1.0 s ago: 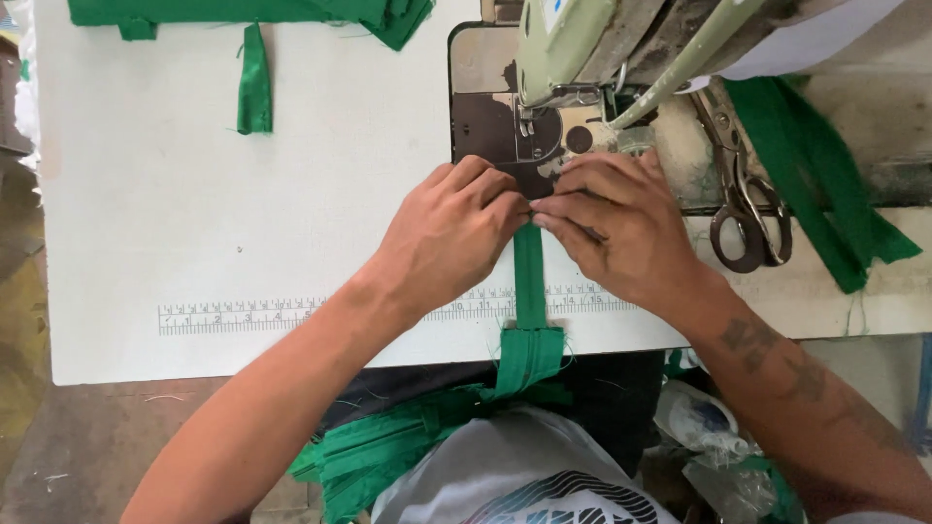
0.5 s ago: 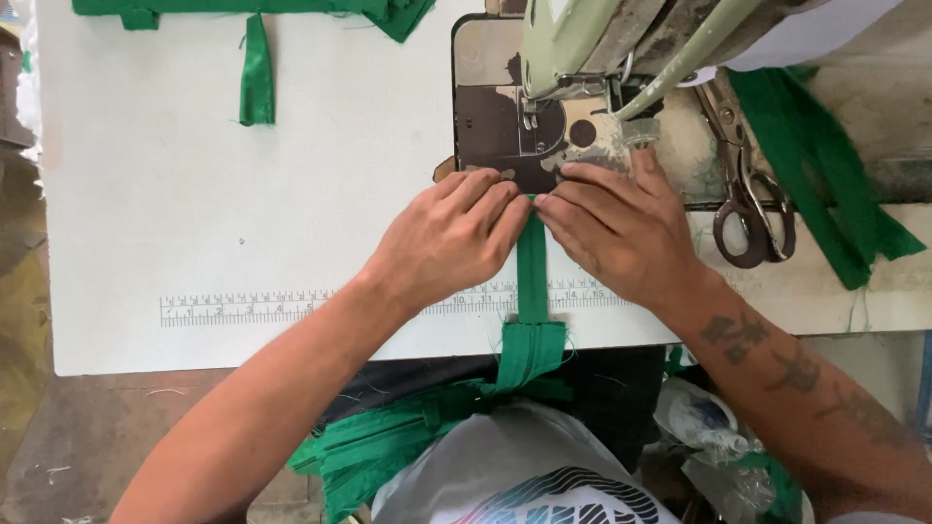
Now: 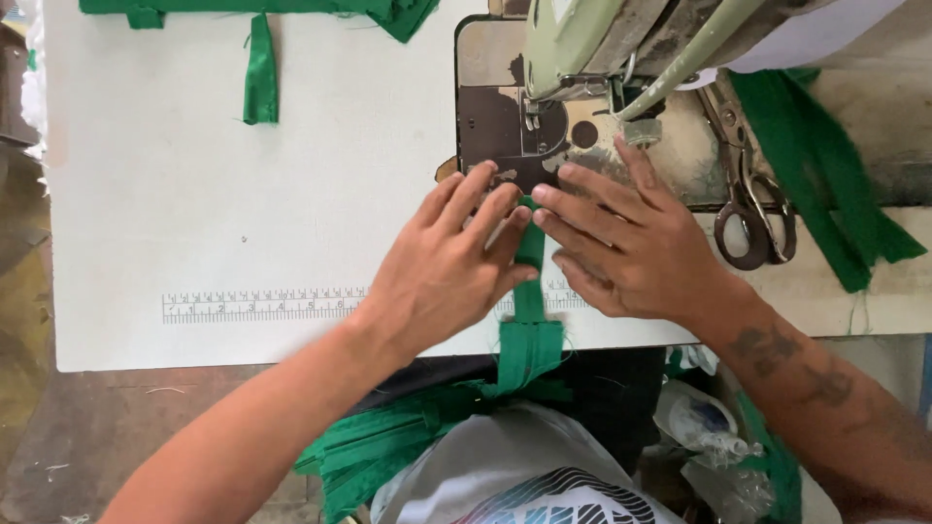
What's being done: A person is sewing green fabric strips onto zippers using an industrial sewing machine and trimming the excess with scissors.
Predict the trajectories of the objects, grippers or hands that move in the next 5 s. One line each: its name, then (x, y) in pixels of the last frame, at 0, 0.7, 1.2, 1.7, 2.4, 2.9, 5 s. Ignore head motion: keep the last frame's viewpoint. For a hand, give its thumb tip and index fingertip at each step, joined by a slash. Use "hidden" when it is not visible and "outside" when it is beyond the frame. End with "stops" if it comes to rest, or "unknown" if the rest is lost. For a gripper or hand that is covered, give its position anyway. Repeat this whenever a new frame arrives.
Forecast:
green fabric zipper strip: (529, 352) (419, 219) (300, 158) (300, 152) (303, 151) (300, 151) (302, 136)
left hand: (538, 273)/(518, 212) (373, 275)/(443, 229) (511, 228)/(517, 176) (505, 231)/(525, 172) (509, 224)/(521, 168) (516, 242)/(519, 167) (529, 203)/(522, 131)
right hand: (551, 254)/(533, 213) (510, 267)/(529, 178) (523, 257)/(524, 169) (538, 242)/(525, 170) (541, 205)/(530, 169) (535, 211)/(527, 175) (888, 201)/outside

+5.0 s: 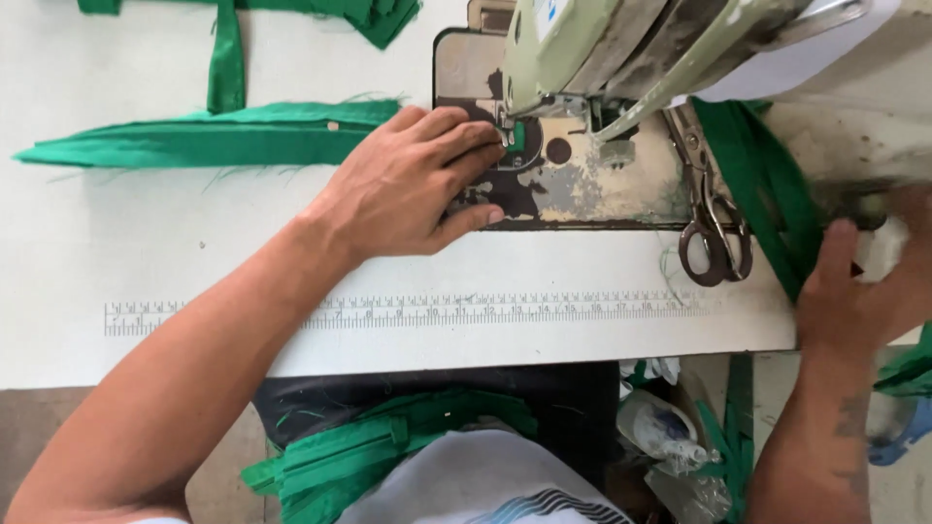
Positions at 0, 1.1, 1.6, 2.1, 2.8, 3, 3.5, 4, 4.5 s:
green fabric zipper strip: (269, 138) (251, 122) (243, 137) (179, 136) (208, 236) (210, 233) (211, 228) stops
large metal scissors: (700, 186) (700, 186) (700, 186) (700, 186) (669, 327) (640, 338) (668, 324) (605, 368) (740, 391)
left hand: (504, 216)/(499, 144) (488, 79)/(494, 87) (447, 70)/(485, 64) (393, 113)/(405, 89) (438, 305)/(429, 285) (437, 301)/(426, 292) (425, 306)/(425, 288) (420, 327)/(420, 293) (407, 331)/(423, 259)

